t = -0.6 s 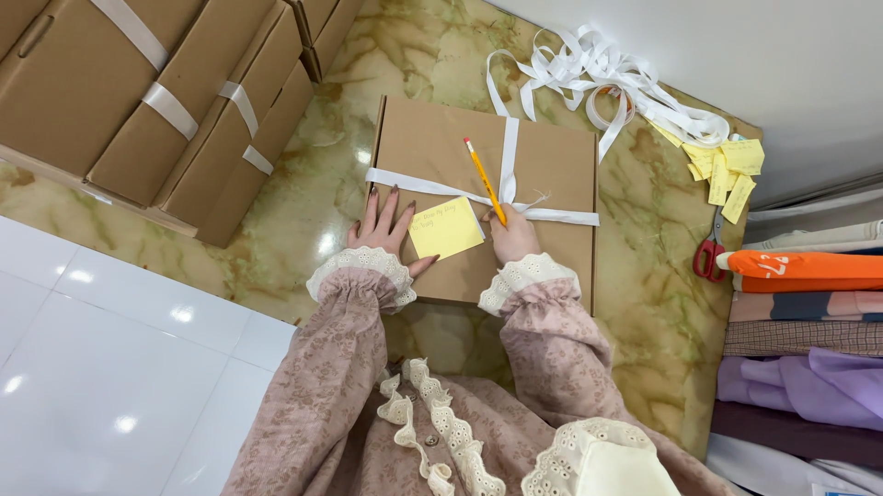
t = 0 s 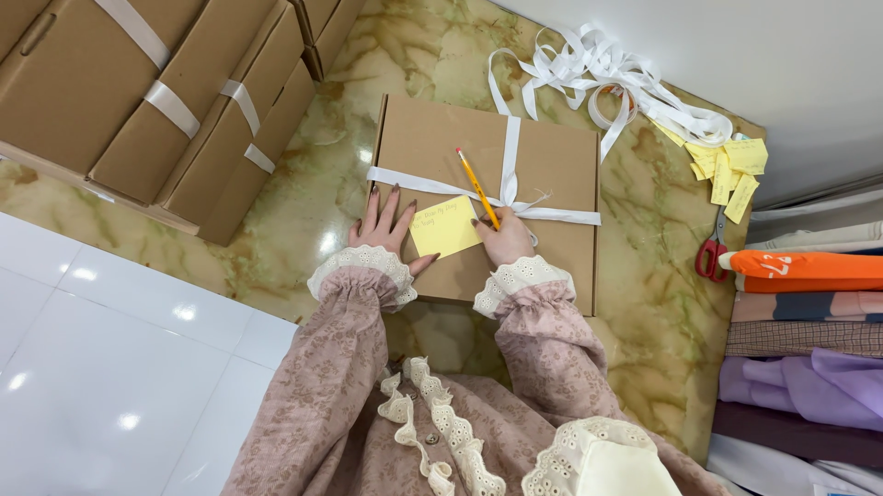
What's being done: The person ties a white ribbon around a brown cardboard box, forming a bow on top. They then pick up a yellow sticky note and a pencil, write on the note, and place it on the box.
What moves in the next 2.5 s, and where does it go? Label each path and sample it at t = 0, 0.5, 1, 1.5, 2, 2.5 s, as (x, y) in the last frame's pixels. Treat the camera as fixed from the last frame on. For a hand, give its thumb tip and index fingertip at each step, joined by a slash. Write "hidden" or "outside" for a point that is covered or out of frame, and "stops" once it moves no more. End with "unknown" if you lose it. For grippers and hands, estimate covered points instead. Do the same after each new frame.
yellow pencil: (479, 190) (526, 166) (625, 206) (637, 192) (663, 190) (663, 190)
right hand: (476, 225)/(486, 221) (519, 201)/(515, 199) (615, 230)/(613, 224) (634, 220)/(648, 206) (628, 169)/(647, 158) (479, 227)/(483, 210)

